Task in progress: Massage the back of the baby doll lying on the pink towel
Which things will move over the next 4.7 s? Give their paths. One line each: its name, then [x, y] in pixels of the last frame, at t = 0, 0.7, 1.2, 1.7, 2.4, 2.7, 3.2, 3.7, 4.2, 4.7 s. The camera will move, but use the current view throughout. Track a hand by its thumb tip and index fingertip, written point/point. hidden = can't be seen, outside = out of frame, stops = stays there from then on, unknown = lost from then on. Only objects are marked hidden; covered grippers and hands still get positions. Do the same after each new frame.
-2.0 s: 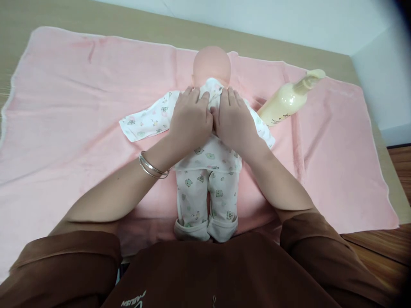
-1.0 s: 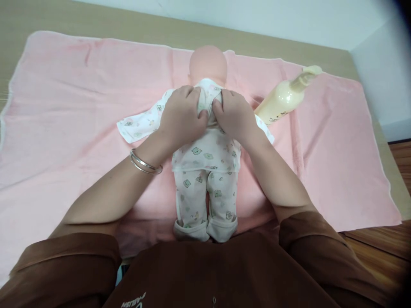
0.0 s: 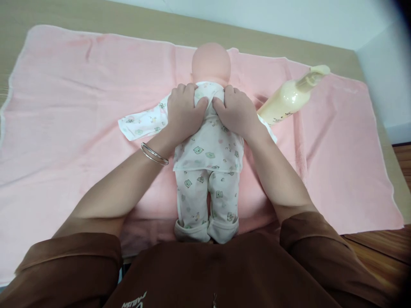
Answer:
left hand: [206, 95]/[201, 91] [201, 99]/[201, 92] [215, 101]/[213, 100] [210, 102]/[206, 92] [212, 101]/[209, 101] [206, 104]/[208, 107] [205, 108]/[210, 99] unknown
right hand: [217, 96]/[222, 101] [215, 96]/[221, 99] [215, 97]/[222, 99] [216, 103]/[216, 95] [217, 100]/[220, 93] [219, 99]/[223, 98] [225, 100]/[219, 110] [216, 105]/[216, 114] [217, 93]/[221, 100] [216, 93]/[221, 99]

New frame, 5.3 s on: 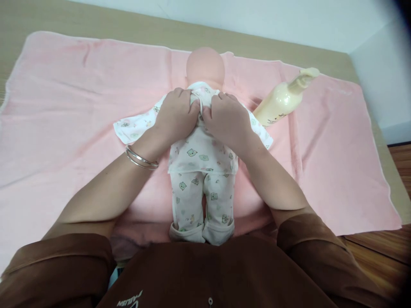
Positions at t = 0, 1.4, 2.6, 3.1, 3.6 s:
left hand: [204, 100]/[199, 105] [205, 98]/[196, 96] [184, 101]/[190, 94] [186, 101]/[191, 94] [194, 98]/[195, 100]

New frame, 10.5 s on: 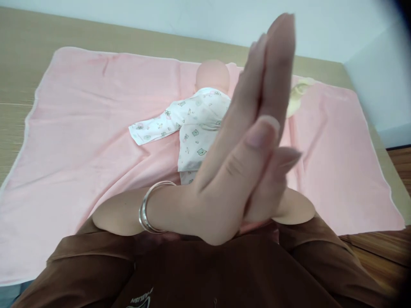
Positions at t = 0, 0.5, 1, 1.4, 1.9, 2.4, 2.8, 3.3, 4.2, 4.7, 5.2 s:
baby doll in white patterned pajamas: [203, 149] [203, 149] [203, 149] [203, 149] [210, 150] stops

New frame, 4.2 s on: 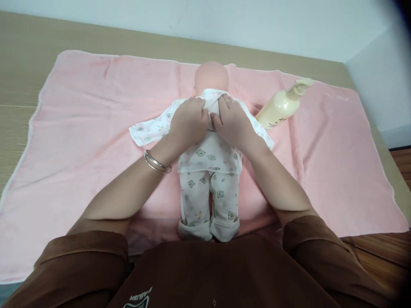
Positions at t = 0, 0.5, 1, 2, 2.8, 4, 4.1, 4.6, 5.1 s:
left hand: [203, 112]/[206, 117] [207, 113]/[207, 121] [205, 106]/[204, 106] [201, 108]/[200, 101] [202, 108]/[200, 103] [200, 107]/[202, 106] [203, 110]/[204, 108] [201, 107]/[203, 110] [201, 110]/[205, 113]
right hand: [214, 114]/[218, 97] [216, 105]/[219, 101] [214, 109]/[218, 112] [212, 108]/[221, 109] [212, 108]/[221, 108] [212, 116]/[216, 105] [213, 109]/[218, 106] [211, 116]/[215, 108] [212, 112]/[217, 108]

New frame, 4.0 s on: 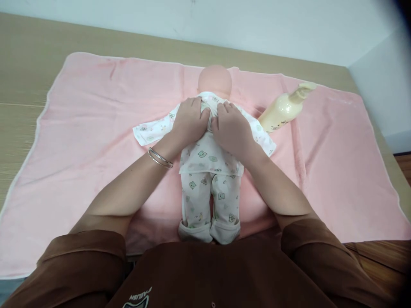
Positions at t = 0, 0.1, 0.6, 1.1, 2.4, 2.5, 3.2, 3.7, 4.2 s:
left hand: [203, 109]/[205, 108] [206, 112]/[207, 110] [204, 109]/[206, 112] [204, 112]/[207, 115] [207, 111]/[204, 107] [208, 111]/[205, 106] [209, 117]/[214, 116] [205, 109]/[209, 112] [203, 111]/[208, 114]
right hand: [214, 118]/[218, 107] [216, 111]/[221, 108] [213, 118]/[218, 110] [215, 114]/[220, 110] [217, 108]/[222, 113] [217, 109]/[223, 112] [217, 108]/[223, 111] [216, 115]/[216, 118] [214, 116]/[220, 109]

